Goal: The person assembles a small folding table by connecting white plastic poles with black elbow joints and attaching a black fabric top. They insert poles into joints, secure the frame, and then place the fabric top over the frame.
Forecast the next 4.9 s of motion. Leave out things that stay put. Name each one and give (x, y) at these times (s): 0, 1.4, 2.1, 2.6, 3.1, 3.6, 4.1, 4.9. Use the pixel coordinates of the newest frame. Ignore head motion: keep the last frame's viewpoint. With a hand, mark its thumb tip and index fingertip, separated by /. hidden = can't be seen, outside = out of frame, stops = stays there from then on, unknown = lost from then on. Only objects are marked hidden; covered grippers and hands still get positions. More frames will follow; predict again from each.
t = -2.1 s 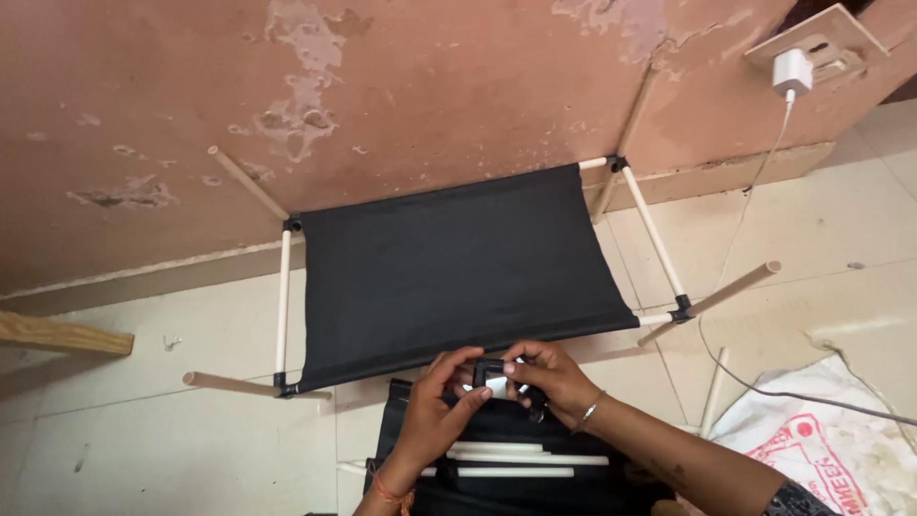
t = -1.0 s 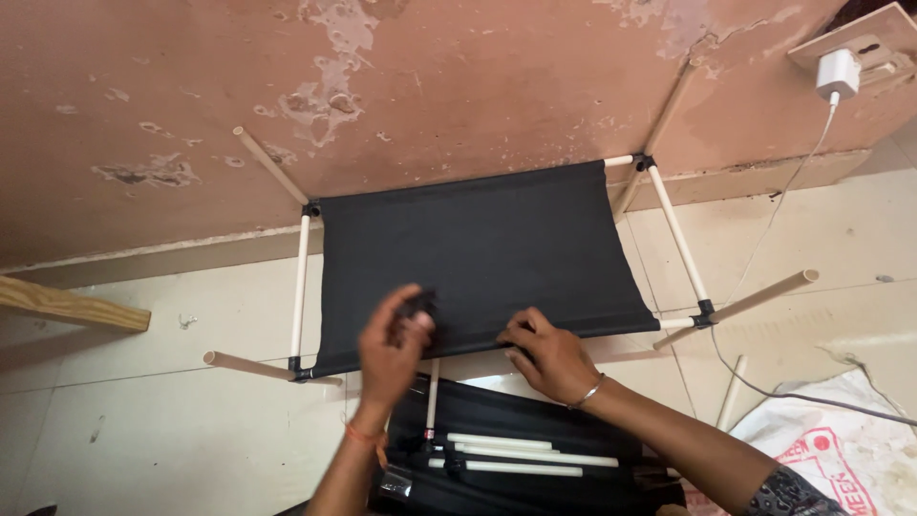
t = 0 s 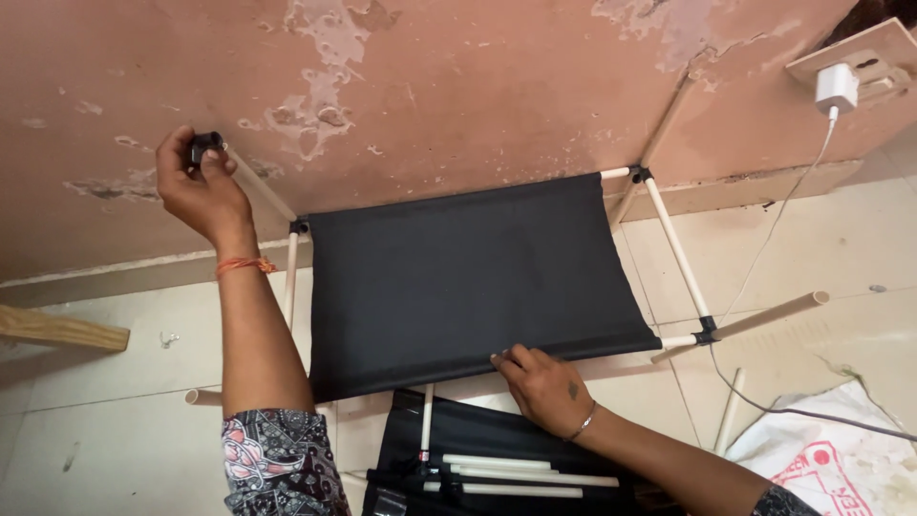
black plastic corner joint: (205, 145) (222, 136) (226, 138) (225, 134) (221, 137) (224, 138) (228, 132) (216, 151)
left hand: (208, 154)/(192, 132) (211, 147)/(207, 122) (220, 142)/(212, 125) (232, 145)/(215, 141) (226, 146)/(214, 132) (229, 152)/(217, 131) (220, 183)/(215, 124) (549, 403)/(533, 351)
right hand: (509, 378)/(494, 356) (508, 375)/(494, 356) (509, 374)/(495, 355) (511, 374)/(494, 353) (512, 374)/(493, 352) (512, 374)/(493, 353) (512, 375)/(493, 352) (536, 337)/(510, 365)

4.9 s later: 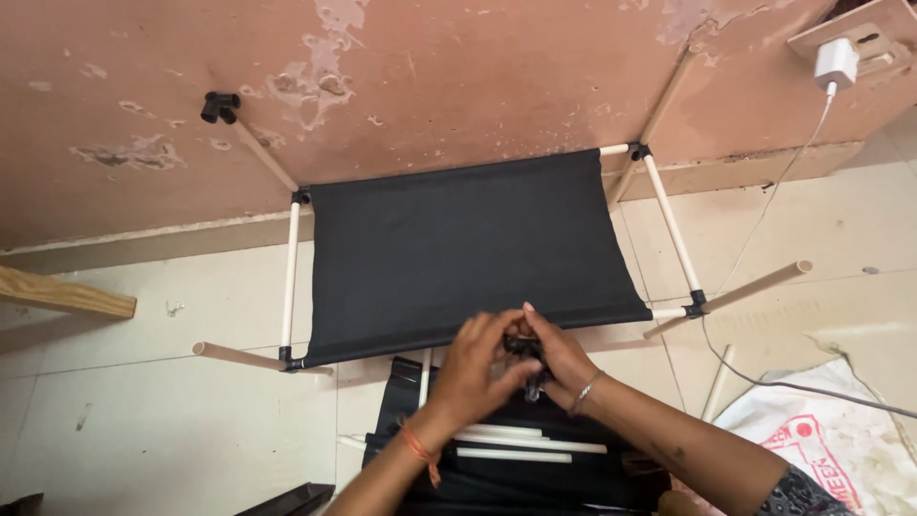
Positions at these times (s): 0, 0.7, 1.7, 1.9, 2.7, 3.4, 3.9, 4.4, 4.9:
black plastic corner joint: (521, 347) (506, 351) (503, 350) (510, 347) (497, 352) (306, 306) (180, 328) (160, 331) (173, 331)
black plastic corner joint: (533, 387) (543, 394) (544, 394) (543, 393) (537, 407) hidden hidden hidden hidden
left hand: (540, 363)/(526, 314) (502, 361)/(504, 332) (490, 352)/(503, 329) (495, 366)/(505, 332) (501, 372)/(502, 332) (328, 316)/(289, 285) (198, 332)/(160, 325) (176, 335)/(148, 327) (192, 340)/(156, 324)
right hand: (531, 304)/(505, 331) (520, 335)/(496, 338) (520, 346)/(510, 358) (519, 346)/(510, 352) (512, 359)/(501, 374) (520, 378)/(515, 357) (522, 381)/(534, 383) stops

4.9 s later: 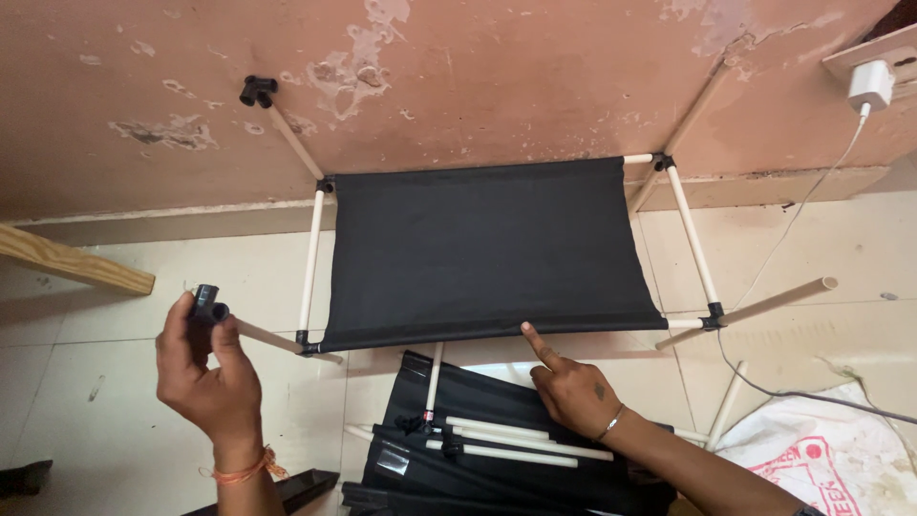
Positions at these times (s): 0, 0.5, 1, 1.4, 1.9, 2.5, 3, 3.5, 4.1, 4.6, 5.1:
black plastic corner joint: (208, 307) (224, 306) (228, 303) (231, 305) (235, 304) (232, 304) (232, 302) (223, 304) (217, 310) stops
left hand: (224, 317)/(192, 299) (237, 316)/(206, 300) (237, 320)/(213, 295) (238, 320)/(211, 293) (269, 306)/(219, 295) (256, 303)/(217, 298) (254, 301)/(217, 297) (250, 298)/(210, 291) (330, 153)/(269, 124) (275, 89)/(246, 87) (278, 91)/(250, 95)

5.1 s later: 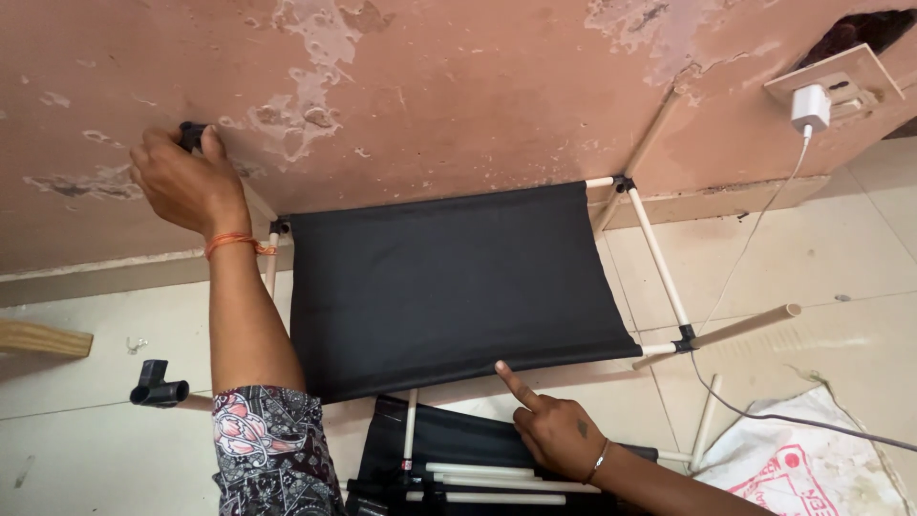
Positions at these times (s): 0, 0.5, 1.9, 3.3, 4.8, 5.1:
black plastic corner joint: hidden hidden hidden (579, 290) (631, 111) (605, 175)
left hand: (215, 139)/(184, 146) (218, 140)/(186, 144) (398, 393)/(409, 356) (385, 399)/(407, 363) stops
right hand: (522, 425)/(539, 431) (523, 425)/(539, 430) (547, 377)/(540, 362) (603, 284)/(575, 282) (695, 90)/(697, 76) (650, 133)/(644, 124)

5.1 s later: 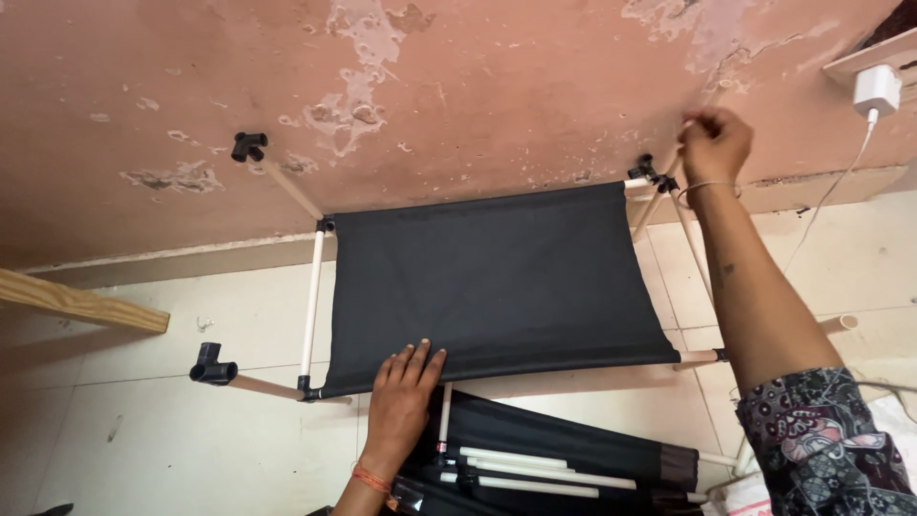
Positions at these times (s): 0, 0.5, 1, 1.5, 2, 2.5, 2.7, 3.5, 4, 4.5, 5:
black plastic corner joint: (643, 169) (641, 168) (647, 166) (665, 153) (726, 108) (748, 63) (753, 69) (734, 75) (746, 70) (733, 69) (719, 78)
right hand: (692, 126)/(686, 116) (648, 199)/(646, 172) (638, 195)/(641, 172) (684, 138)/(684, 139) (717, 112)/(732, 94) (736, 77)/(755, 48) (738, 78)/(756, 49) (733, 91)/(742, 67) (747, 83)/(743, 57) (737, 90)/(742, 57) (720, 95)/(727, 66)

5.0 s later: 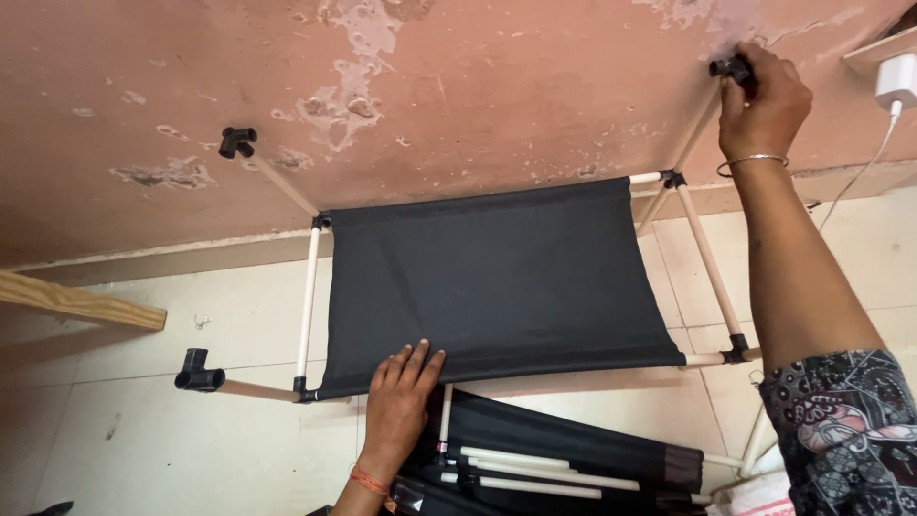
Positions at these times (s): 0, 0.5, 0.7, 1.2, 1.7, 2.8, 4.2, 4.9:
black plastic corner joint: (467, 477) (467, 477) (467, 477) (467, 477) (467, 477) (467, 477) (488, 467) (609, 343)
right hand: (732, 85)/(741, 54) (726, 86)/(738, 50) (728, 86)/(743, 50) (721, 104)/(761, 50) (566, 267)/(571, 224) outside/(515, 497) (494, 479)/(484, 464) (631, 338)/(601, 322)

